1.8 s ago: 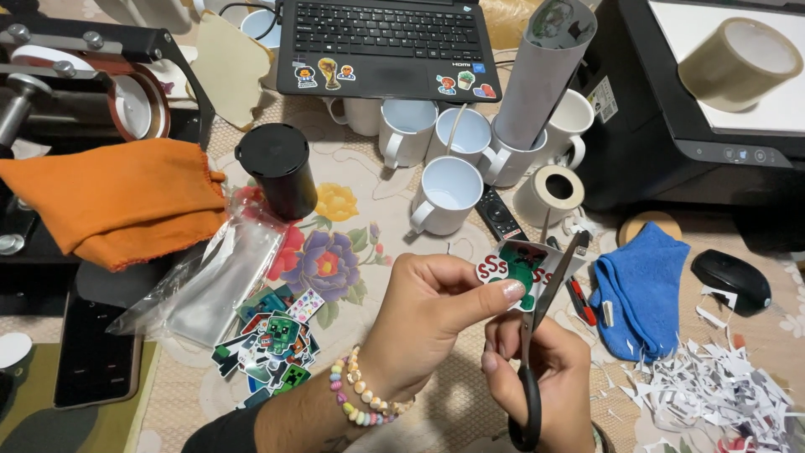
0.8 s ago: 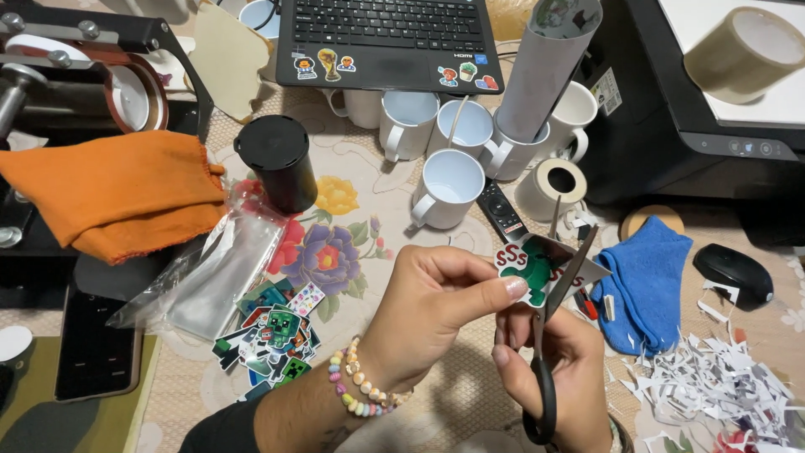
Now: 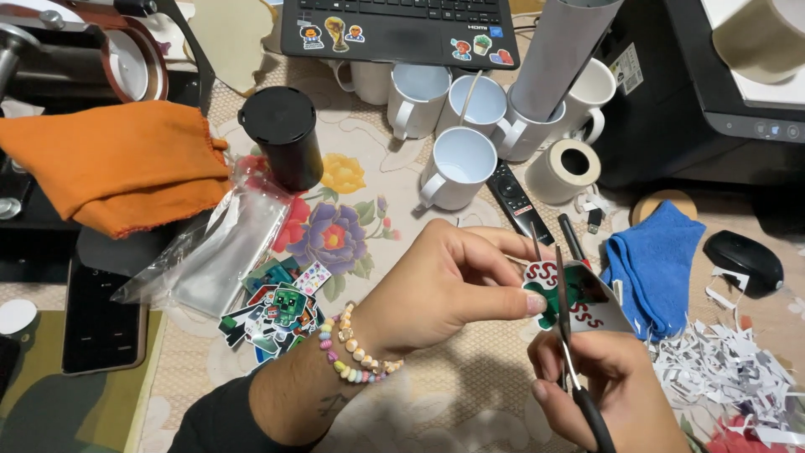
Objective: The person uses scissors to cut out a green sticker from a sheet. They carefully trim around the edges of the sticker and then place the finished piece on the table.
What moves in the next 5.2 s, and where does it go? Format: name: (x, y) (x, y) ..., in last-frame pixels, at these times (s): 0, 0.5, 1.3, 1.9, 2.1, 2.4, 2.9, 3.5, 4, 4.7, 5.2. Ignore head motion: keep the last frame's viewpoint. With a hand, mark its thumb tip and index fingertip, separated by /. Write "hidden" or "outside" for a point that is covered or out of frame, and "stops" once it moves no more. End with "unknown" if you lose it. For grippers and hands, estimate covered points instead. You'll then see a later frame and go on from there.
green creeper sticker: (562, 294) (567, 301) (582, 281) (578, 273) (568, 272) (543, 281) (536, 290) (546, 294) (549, 298) (566, 304) (567, 304)
black-handled scissors: (565, 340) (562, 346) (581, 329) (572, 322) (569, 322) (553, 322) (550, 327) (556, 325) (560, 328) (573, 317) (572, 316)
left hand: (541, 304)/(527, 308) (543, 314)/(533, 313) (568, 299)/(551, 323) (567, 293)/(550, 324) (568, 313)/(565, 256) (539, 268)/(538, 261) (533, 272)/(534, 266) (536, 276)/(535, 280) (539, 282)/(537, 284) (549, 301)/(550, 301) (548, 303)/(549, 304)
right hand: (530, 378)/(560, 390) (527, 383)/(560, 395) (532, 359)/(560, 363) (523, 342)/(548, 356) (521, 349)/(551, 361) (513, 353)/(539, 360) (512, 356)/(533, 364) (519, 353)/(539, 363) (518, 351)/(540, 363) (527, 342)/(532, 357) (525, 341)/(532, 350)

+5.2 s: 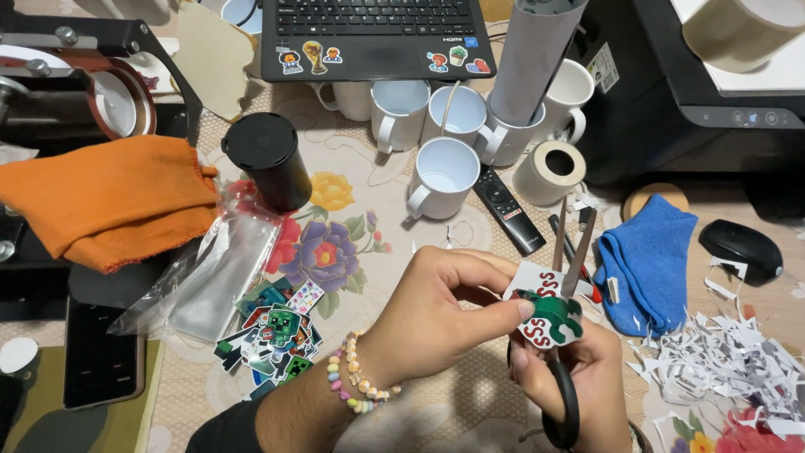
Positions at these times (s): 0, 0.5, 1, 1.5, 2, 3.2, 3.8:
green creeper sticker: (546, 308) (541, 313) (535, 305) (530, 315) (534, 313) (519, 286) (510, 286)
left hand: (528, 309)/(529, 310) (521, 309)/(523, 304) (518, 293)/(516, 292) (526, 292)/(531, 279) (531, 293)/(535, 281) (541, 290)/(530, 320) (531, 281)/(503, 323)

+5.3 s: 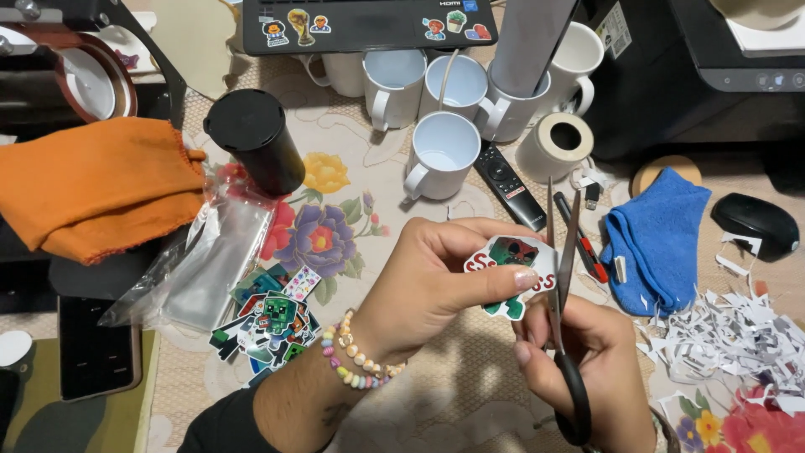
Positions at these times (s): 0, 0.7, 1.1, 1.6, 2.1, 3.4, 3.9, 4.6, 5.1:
green creeper sticker: (511, 272) (532, 258) (529, 257) (524, 275) (520, 294) (524, 304) (518, 307) (508, 313) (508, 315)
black-handled scissors: (557, 312) (564, 309) (563, 311) (556, 329) (547, 354) (539, 352) (537, 348) stops
left hand: (533, 279)/(528, 280) (544, 277)/(519, 321) (534, 279)/(493, 305) (525, 299)/(500, 313) (519, 317)/(489, 322) (517, 322)/(480, 319) (513, 328)/(491, 328) (511, 304)/(503, 303) (506, 303)/(504, 302)
right hand: (516, 345)/(544, 354) (514, 335)/(539, 348) (516, 341)/(542, 348) (513, 368)/(541, 367) (512, 398)/(547, 398) (512, 399)/(546, 403) (508, 401)/(538, 397) (504, 394)/(533, 394) (501, 392)/(533, 392)

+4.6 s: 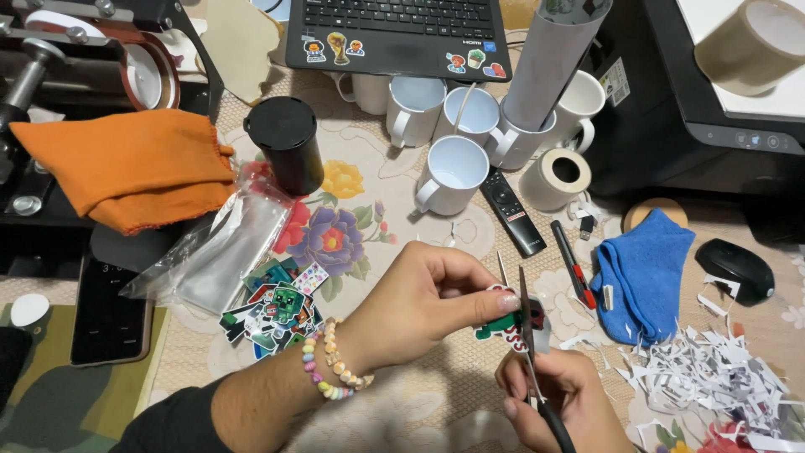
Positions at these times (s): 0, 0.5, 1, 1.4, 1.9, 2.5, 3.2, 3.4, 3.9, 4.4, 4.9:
green creeper sticker: (511, 318) (509, 321) (505, 326) (508, 327) (511, 328) (515, 336) (521, 344) (520, 344) (510, 332) (508, 313) (510, 318)
black-handled scissors: (528, 359) (529, 359) (528, 358) (531, 352) (532, 342) (534, 345) (537, 348) (536, 349) (539, 361) stops
left hand: (514, 309)/(507, 309) (509, 310)/(507, 310) (503, 315)/(502, 310) (502, 316)/(500, 319) (498, 319)/(496, 326) (502, 328)/(501, 337) (509, 334)/(499, 346) (508, 332)/(502, 341) (509, 317)/(508, 312) (527, 329)/(522, 348) (535, 322)/(520, 362)
right hand: (498, 399)/(526, 402) (496, 398)/(525, 401) (495, 398)/(524, 399) (495, 388)/(522, 394) (491, 374)/(504, 378) (490, 369)/(495, 360) (491, 365)/(512, 371) (496, 371)/(511, 374) (499, 384)/(522, 397) (495, 377)/(518, 387) (496, 380)/(514, 386)

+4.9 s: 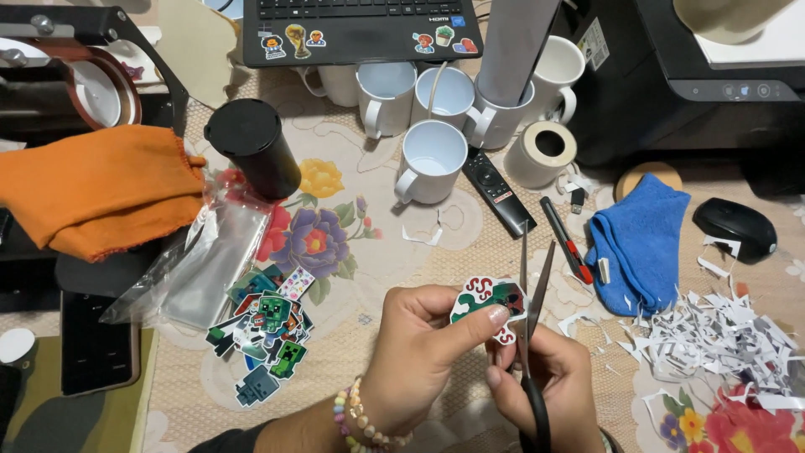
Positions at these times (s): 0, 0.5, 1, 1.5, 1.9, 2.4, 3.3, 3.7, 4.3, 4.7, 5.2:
green creeper sticker: (489, 307) (489, 306) (486, 306) (488, 303) (490, 304) (489, 301) (292, 318) (314, 319) stops
black-handled scissors: (525, 342) (526, 344) (524, 341) (524, 342) (527, 344) (535, 346) (440, 352) (418, 382) (393, 392) stops
thin angled white paper scrap: (421, 239) (421, 239) (421, 239) (421, 239) (421, 239) (421, 239) (421, 239) (421, 239) (421, 239) (438, 231) (439, 282)
small white paper scrap: hidden hidden hidden hidden hidden hidden (477, 336) (477, 336) (478, 351) (478, 361) (450, 279)
left hand: (513, 310)/(501, 353) (506, 314)/(497, 334) (506, 314)/(493, 338) (509, 313)/(488, 335) (513, 313)/(474, 336) (509, 305)/(479, 326) (260, 343)/(280, 302) (252, 320)/(236, 279) (382, 339)/(394, 311) (438, 246)/(432, 231) (439, 284)/(430, 277)
right hand: (487, 369)/(506, 374) (493, 377)/(512, 383) (487, 373)/(508, 377) (489, 374)/(512, 381) (492, 374)/(514, 383) (499, 368)/(520, 376) (402, 397)/(424, 345) (419, 408)/(408, 364) (455, 380)/(445, 346) (469, 350)/(469, 340) (446, 283)/(446, 275)

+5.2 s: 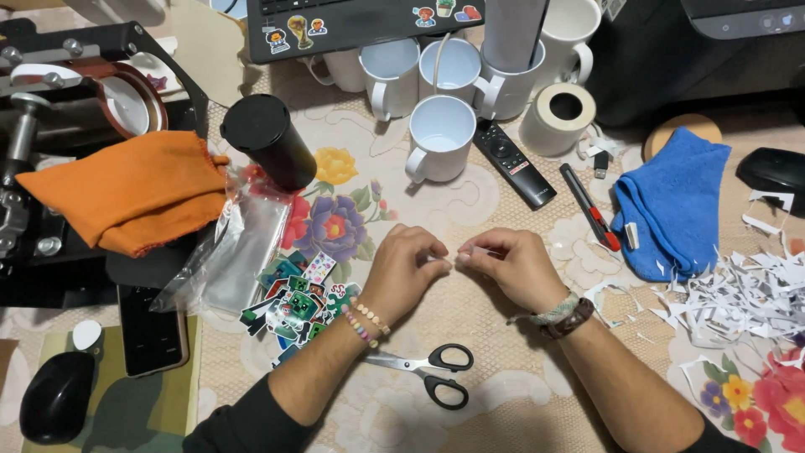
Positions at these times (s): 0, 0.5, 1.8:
thin angled white paper scrap: (453, 260) (456, 310) (582, 293)
small white paper scrap: (463, 257) (492, 307) (605, 305)
left hand: (453, 262)/(444, 256) (416, 192)/(411, 186) (510, 340)/(507, 336)
right hand: (461, 261)/(460, 253) (480, 314)/(477, 306) (596, 292)/(601, 293)

